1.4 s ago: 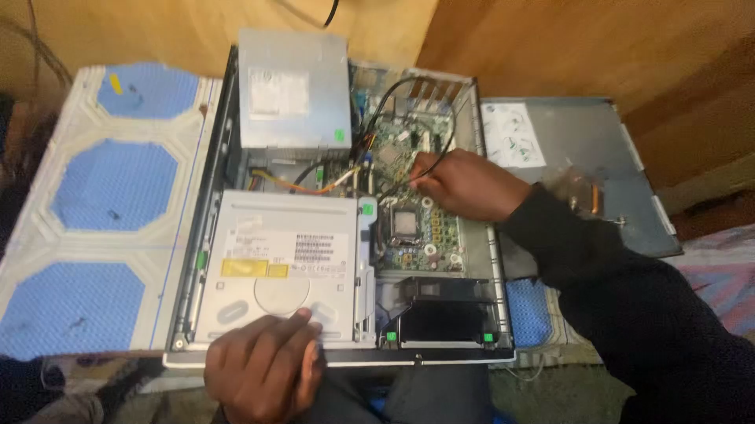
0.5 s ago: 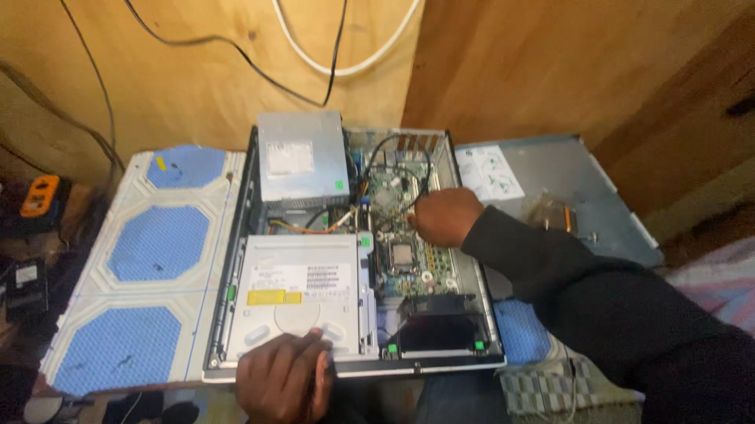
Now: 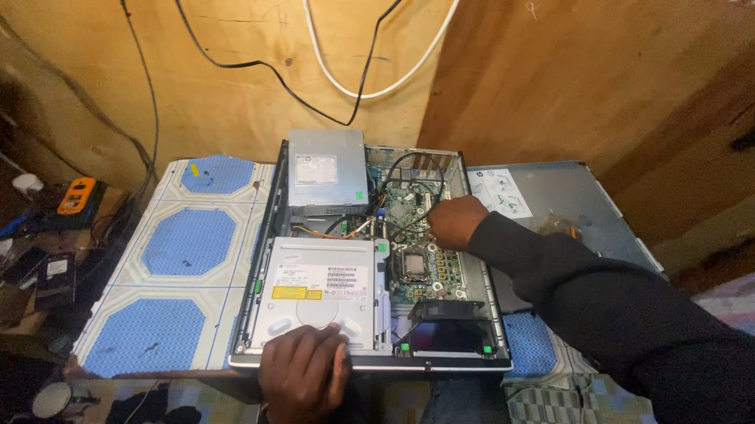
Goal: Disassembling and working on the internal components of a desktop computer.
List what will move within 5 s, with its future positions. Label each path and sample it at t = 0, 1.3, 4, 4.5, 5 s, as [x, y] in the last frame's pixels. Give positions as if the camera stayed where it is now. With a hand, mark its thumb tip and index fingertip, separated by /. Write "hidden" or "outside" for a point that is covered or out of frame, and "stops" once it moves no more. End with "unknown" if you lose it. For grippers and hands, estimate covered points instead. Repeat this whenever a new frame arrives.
right hand: [441, 236]/[448, 231] [428, 230]/[428, 224] [430, 231]/[442, 229] [420, 230]/[432, 228] [431, 235]/[429, 230]

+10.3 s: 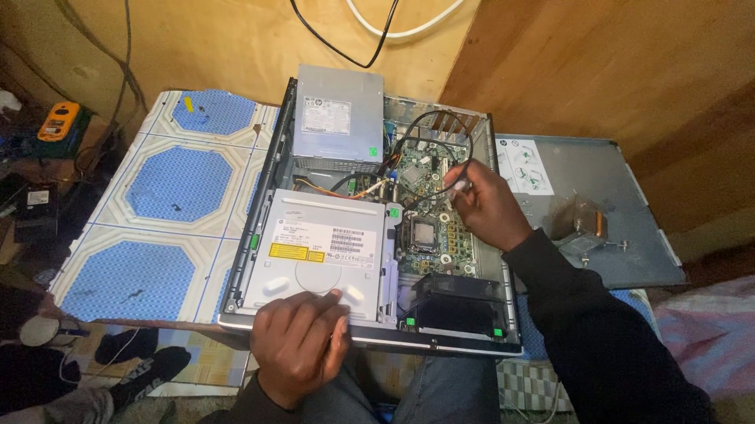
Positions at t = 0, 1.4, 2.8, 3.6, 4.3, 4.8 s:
right hand: [452, 193]/[450, 185] [438, 217]/[435, 212] [426, 214]/[419, 207] [428, 218]/[419, 212] [437, 206]/[432, 200] [423, 214]/[436, 212]

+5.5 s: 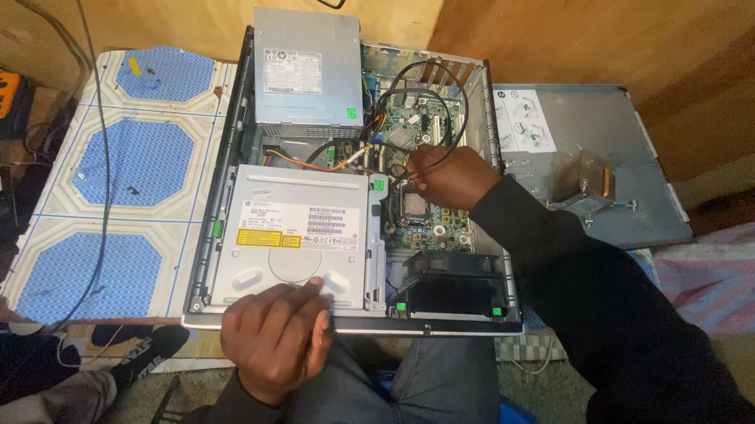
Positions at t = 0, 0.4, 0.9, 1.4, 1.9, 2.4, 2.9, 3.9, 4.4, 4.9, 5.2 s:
small silver screw: hidden [422, 175] [436, 184] hidden hidden hidden hidden hidden hidden hidden hidden
left hand: [325, 309]/[321, 300] [327, 309]/[323, 299] [323, 309]/[322, 298] [311, 313]/[308, 303] [315, 311]/[306, 303] [314, 309]/[314, 299] stops
right hand: [421, 184]/[423, 173] [419, 185]/[418, 173] [431, 184]/[440, 175] [538, 151]/[542, 151] [529, 151]/[530, 153] [541, 129]/[545, 127] [433, 209]/[429, 190] [415, 232]/[423, 194] [406, 231]/[424, 197] [405, 228]/[413, 190] [405, 215]/[413, 191]

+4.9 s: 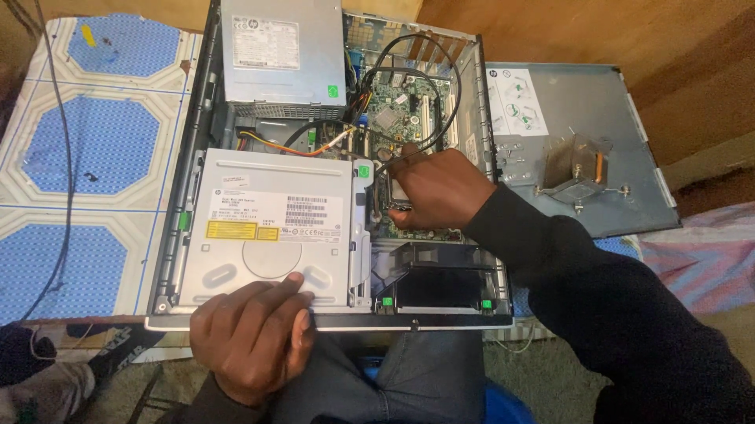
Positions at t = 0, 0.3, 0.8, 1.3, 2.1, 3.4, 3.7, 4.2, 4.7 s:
metal CPU socket retention bracket: [398, 193] [400, 192] [394, 191] [394, 192] [391, 195] [407, 172] [475, 165] [571, 153] [529, 219]
left hand: [306, 305]/[301, 298] [306, 307]/[302, 296] [306, 307]/[302, 297] [307, 308]/[303, 297] [308, 312]/[304, 301] [306, 311]/[302, 302] [308, 311]/[302, 300] [304, 311]/[301, 299] [289, 309]/[285, 296]
right hand: [394, 217]/[403, 175] [395, 203]/[403, 177] [403, 207]/[406, 200] [400, 218]/[415, 207] [407, 218]/[417, 209] [428, 182]/[433, 170] [500, 180]/[503, 169] [585, 169]/[590, 158] [537, 241]/[539, 235]

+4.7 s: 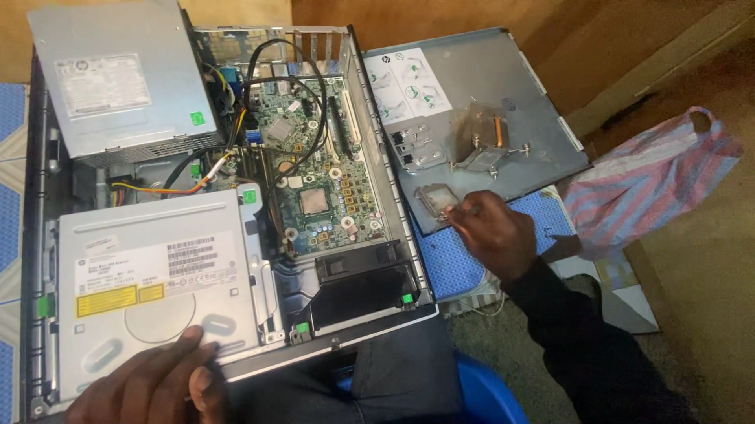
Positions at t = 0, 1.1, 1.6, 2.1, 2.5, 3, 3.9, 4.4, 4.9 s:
metal CPU socket retention bracket: [438, 200] [422, 201] [422, 201] [422, 201] [422, 201] [422, 201] [422, 201] [422, 201] hidden
left hand: [204, 366]/[200, 352] [175, 371]/[182, 364] [200, 381]/[202, 367] [202, 388]/[200, 372] [196, 385]/[194, 372] [195, 384]/[194, 370] [183, 373]/[190, 355] [190, 375]/[190, 357] [182, 375]/[186, 365]
right hand: [452, 220]/[452, 213] [487, 189]/[487, 179] [357, 225]/[359, 213] [325, 227]/[320, 225] [320, 222]/[315, 222] [342, 220]/[338, 214] [426, 165]/[424, 154] [431, 154]/[426, 145] [333, 223]/[327, 213]

